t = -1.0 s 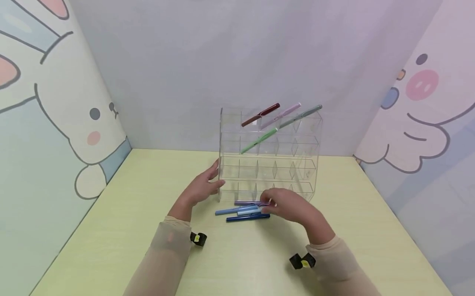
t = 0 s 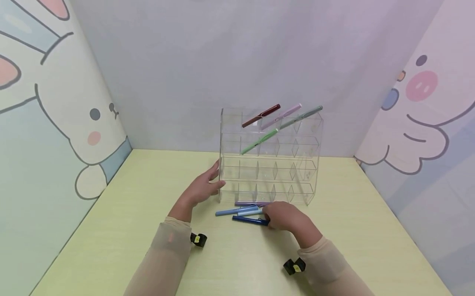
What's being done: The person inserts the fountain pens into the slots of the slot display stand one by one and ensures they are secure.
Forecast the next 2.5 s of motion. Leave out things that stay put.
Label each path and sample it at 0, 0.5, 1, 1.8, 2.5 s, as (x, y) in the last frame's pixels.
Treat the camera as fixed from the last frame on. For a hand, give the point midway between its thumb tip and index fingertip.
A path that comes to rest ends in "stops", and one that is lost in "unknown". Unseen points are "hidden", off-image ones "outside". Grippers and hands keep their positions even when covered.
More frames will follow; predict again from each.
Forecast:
dark blue fountain pen: (253, 220) (251, 220) (265, 217) (294, 167) (302, 130)
right hand: (271, 227) (269, 223) (273, 206) (312, 156) (323, 118)

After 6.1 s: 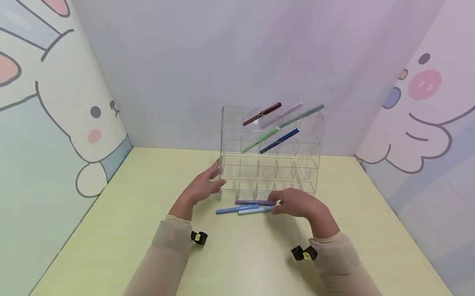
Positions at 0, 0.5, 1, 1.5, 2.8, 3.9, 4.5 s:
pale blue fountain pen: (258, 210) (258, 212) (265, 216) (268, 211) (270, 198) (322, 150) (326, 128)
right hand: (271, 211) (271, 216) (281, 223) (285, 213) (269, 190) (346, 142) (350, 116)

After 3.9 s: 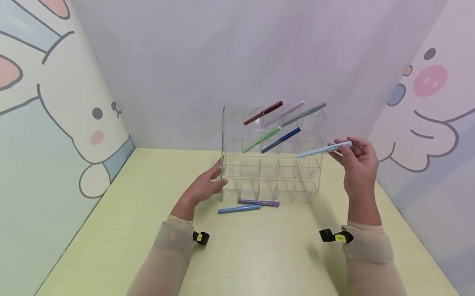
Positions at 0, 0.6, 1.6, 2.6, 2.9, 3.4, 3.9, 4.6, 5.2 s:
pale blue fountain pen: (324, 150) (328, 127) (301, 141) stops
purple fountain pen: (258, 202) (258, 202) (258, 202) (258, 202) (258, 202) (258, 202) (258, 202) (263, 209) (271, 200)
right hand: (349, 141) (353, 115) (322, 130) (343, 139) (337, 147) (286, 171) (266, 209) (282, 219) (283, 199)

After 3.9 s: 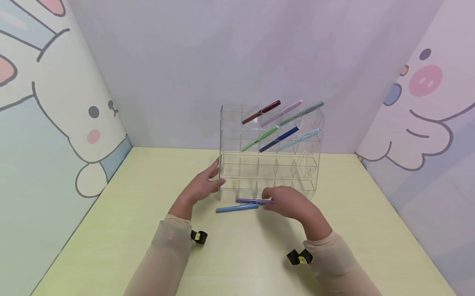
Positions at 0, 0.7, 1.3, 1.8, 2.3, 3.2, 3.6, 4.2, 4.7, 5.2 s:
purple fountain pen: (256, 201) (261, 208) (269, 199) (282, 182) (284, 156) (263, 160) (257, 162) stops
right hand: (264, 208) (279, 217) (281, 198) (287, 171) (301, 146) (274, 148) (269, 153) (269, 156) (274, 150) (292, 152)

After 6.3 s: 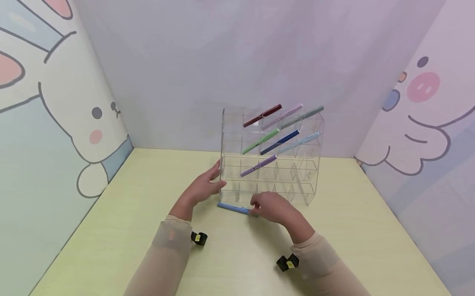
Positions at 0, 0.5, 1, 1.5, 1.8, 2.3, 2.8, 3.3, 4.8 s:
medium blue fountain pen: (237, 209) (238, 210) (239, 212) (246, 212) (251, 209) (265, 205) (277, 186) (297, 160) (282, 165)
right hand: (251, 214) (254, 220) (258, 220) (260, 213) (263, 205) (269, 195) (289, 176) (315, 153) (296, 158)

